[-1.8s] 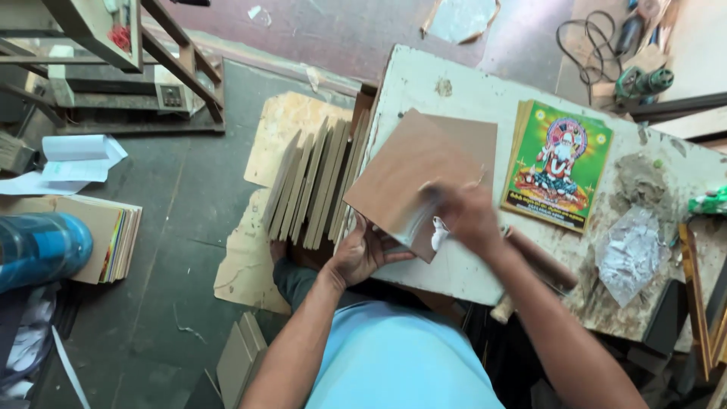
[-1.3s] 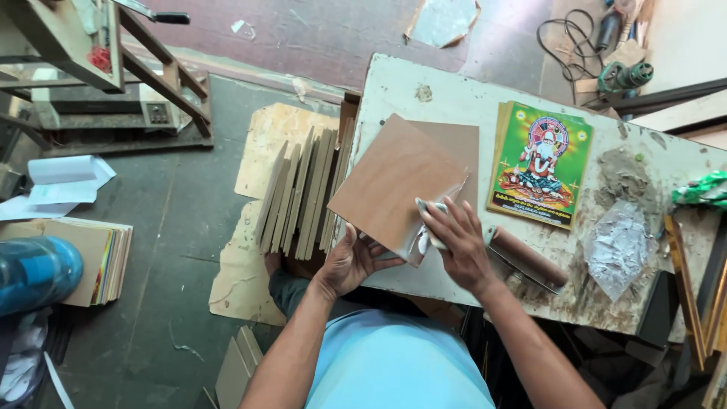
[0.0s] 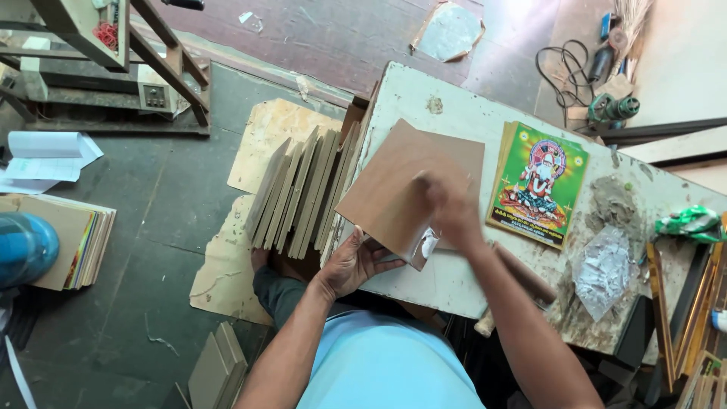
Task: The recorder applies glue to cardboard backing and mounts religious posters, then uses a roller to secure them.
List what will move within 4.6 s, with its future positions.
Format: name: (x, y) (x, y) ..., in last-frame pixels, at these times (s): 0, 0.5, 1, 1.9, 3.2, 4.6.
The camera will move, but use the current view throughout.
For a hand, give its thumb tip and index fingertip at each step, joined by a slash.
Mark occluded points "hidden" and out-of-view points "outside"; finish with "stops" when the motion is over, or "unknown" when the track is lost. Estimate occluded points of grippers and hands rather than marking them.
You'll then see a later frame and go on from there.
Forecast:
brown cardboard backing board: (403, 191) (401, 190) (413, 190) (428, 189) (427, 192) hidden
green religious poster: (538, 185) (538, 185) (538, 185) (538, 185) (495, 148) (418, 172)
flat metal glue scraper: (425, 187) (460, 179) (486, 273) (636, 271) (612, 266) (612, 266)
left hand: (355, 226)/(391, 223) (359, 228)/(391, 220) (370, 226)/(388, 219) (400, 240)/(397, 245) (392, 234)/(385, 193) (369, 192)/(366, 188)
right hand: (435, 193)/(428, 183) (469, 183)/(463, 171) (488, 272)/(475, 259) (570, 247)/(578, 239) (515, 206)/(509, 199) (453, 225)/(453, 219)

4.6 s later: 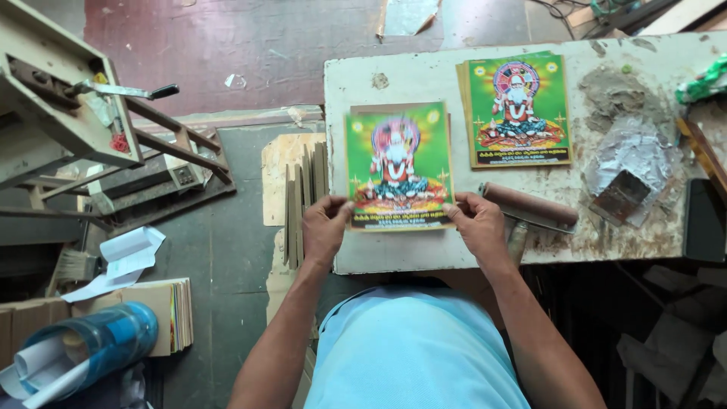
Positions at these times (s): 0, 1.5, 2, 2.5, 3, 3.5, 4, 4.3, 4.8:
green religious poster: (399, 166) (401, 157) (402, 158) (402, 158) (399, 160) (398, 162) (399, 162) (402, 165) (406, 182)
left hand: (351, 204)/(349, 200) (354, 195)/(349, 195) (354, 196)/(349, 197) (357, 195)/(350, 195) (359, 200)/(348, 203) (360, 204)/(348, 207) (361, 203)/(349, 207) (362, 204)/(349, 206) (362, 141)/(351, 143)
right hand: (444, 207)/(445, 201) (447, 195)/(454, 197) (448, 199)/(454, 200) (448, 197)/(455, 199) (443, 199)/(457, 209) (439, 206)/(457, 213) (440, 207)/(457, 214) (451, 199)/(461, 197) (443, 129)/(456, 134)

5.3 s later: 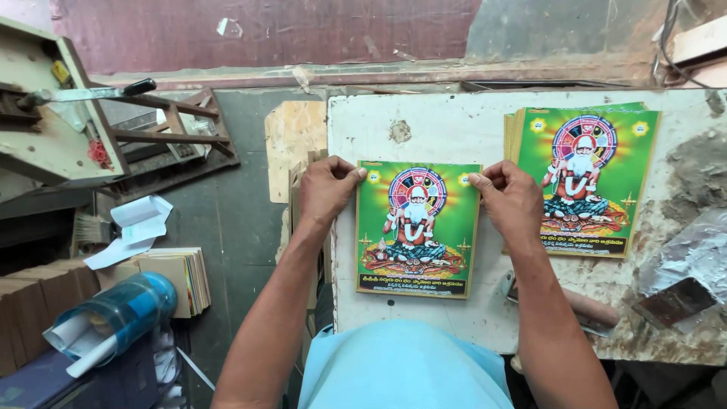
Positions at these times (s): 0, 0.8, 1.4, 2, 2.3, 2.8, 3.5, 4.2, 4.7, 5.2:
green religious poster: (417, 228) (421, 222) (421, 222) (431, 219) (432, 225) (415, 235) (423, 241) (419, 242) (416, 241) (416, 265)
hand roller with wooden handle: (585, 311) (585, 311) (549, 367) (480, 225) (475, 213) (442, 314) (422, 237) (415, 289) (404, 147) (409, 329)
left hand: (363, 172)/(354, 174) (366, 235)/(355, 226) (369, 294)/(350, 275) (373, 276)/(363, 261) (375, 280)/(366, 264) (365, 298)/(354, 281) (390, 310)/(355, 278) (394, 313)/(348, 273) (396, 307)/(345, 265) (403, 330)/(324, 315)
right hand: (472, 177)/(484, 180) (588, 352)/(567, 326) (586, 354)/(593, 364) (495, 196)/(497, 199) (494, 198)/(499, 196) (428, 279)/(434, 283) (437, 209)/(439, 212) (406, 240)/(411, 243) (402, 95)/(410, 108) (411, 309)/(406, 305)

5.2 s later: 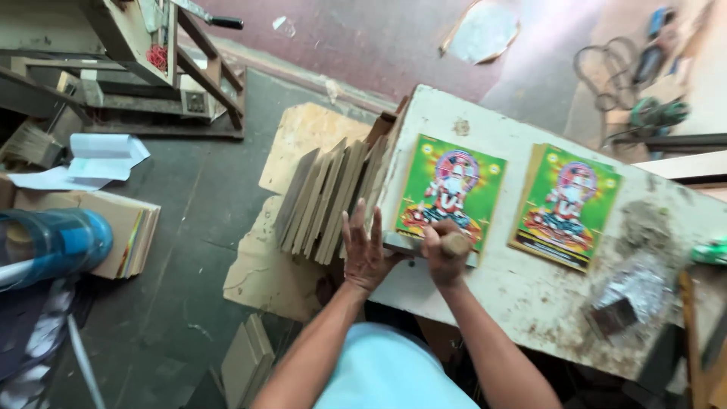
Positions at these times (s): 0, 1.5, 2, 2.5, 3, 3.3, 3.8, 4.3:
green religious poster: (451, 195) (459, 193) (458, 195) (463, 195) (461, 203) (458, 209) (451, 200) (465, 208)
hand roller with wooden handle: (429, 247) (439, 136) (531, 133) (532, 173) (490, 274) (485, 293) (430, 247) (503, 301)
left hand: (414, 258)/(374, 208) (428, 282)/(419, 238) (420, 277)/(415, 238) (421, 275)/(417, 238) (412, 278)/(414, 244) (400, 267)/(407, 240) (371, 240)/(380, 226) (394, 239)/(403, 216)
right hand: (438, 228)/(431, 227) (432, 92)/(432, 103) (578, 112)/(566, 128) (583, 140)/(577, 151) (503, 242)/(500, 250) (481, 256)/(480, 265) (377, 230)/(382, 220) (460, 279)/(465, 278)

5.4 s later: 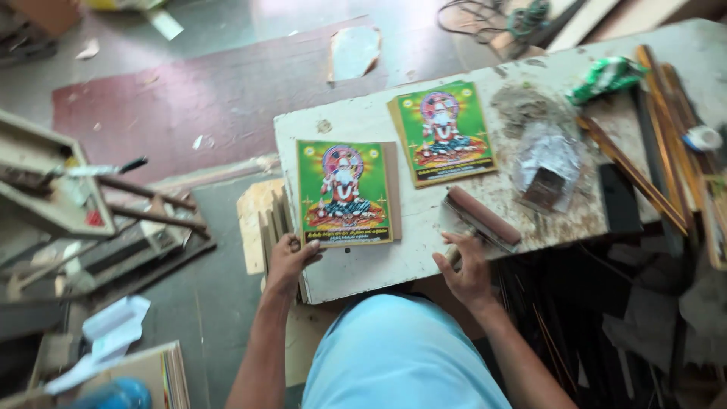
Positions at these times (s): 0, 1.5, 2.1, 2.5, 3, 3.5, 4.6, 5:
brown cardboard backing board: (393, 191) (393, 191) (393, 191) (393, 191) (393, 191) (393, 191) (327, 191) (326, 201)
flat metal glue scraper: (544, 187) (544, 187) (532, 181) (538, 173) (547, 163) (550, 187) (353, 210) (393, 217)
left hand: (315, 243)/(310, 237) (353, 226)/(311, 203) (518, 196)/(500, 177) (515, 185)/(504, 182) (514, 216)/(504, 188) (516, 218)/(500, 191) (345, 240)/(317, 225) (348, 242)/(323, 224)
right hand: (431, 259)/(441, 236) (655, 238)/(647, 236) (523, 209)/(537, 183) (533, 192)/(536, 177) (550, 174)/(544, 158) (562, 185)/(543, 185) (367, 226)/(349, 214) (405, 218)/(401, 216)

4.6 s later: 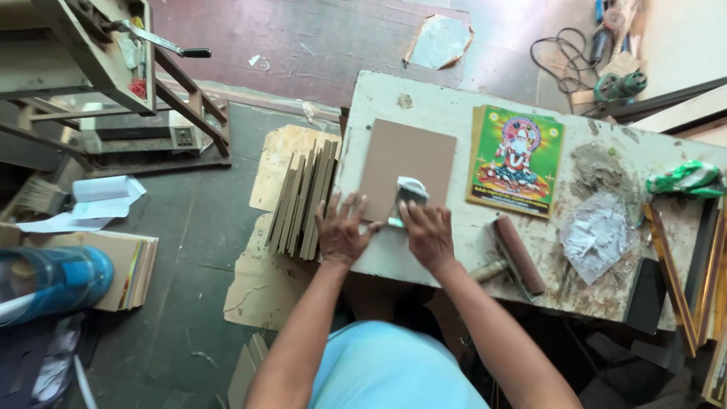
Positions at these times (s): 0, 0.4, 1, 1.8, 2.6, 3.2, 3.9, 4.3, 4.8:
brown cardboard backing board: (407, 173) (407, 183) (398, 190) (376, 181) (337, 167) (385, 178) (394, 158) (393, 164) (400, 168)
flat metal glue scraper: (409, 202) (447, 227) (458, 233) (487, 253) (480, 159) (548, 235) (431, 192) (417, 168) (379, 204)
left hand: (383, 226)/(362, 199) (384, 229)/(368, 201) (372, 217)/(354, 201) (341, 185)/(337, 178) (254, 214)/(269, 204) (309, 220)/(322, 217) (349, 192)/(382, 183) (350, 191)/(391, 185) (357, 199)/(392, 194)
right hand: (413, 223)/(402, 204) (448, 233)/(445, 229) (466, 240)/(459, 235) (496, 260)/(492, 249) (497, 142)/(491, 142) (557, 206)/(563, 192) (416, 177)/(416, 171) (397, 161)/(387, 150) (373, 193)/(355, 180)

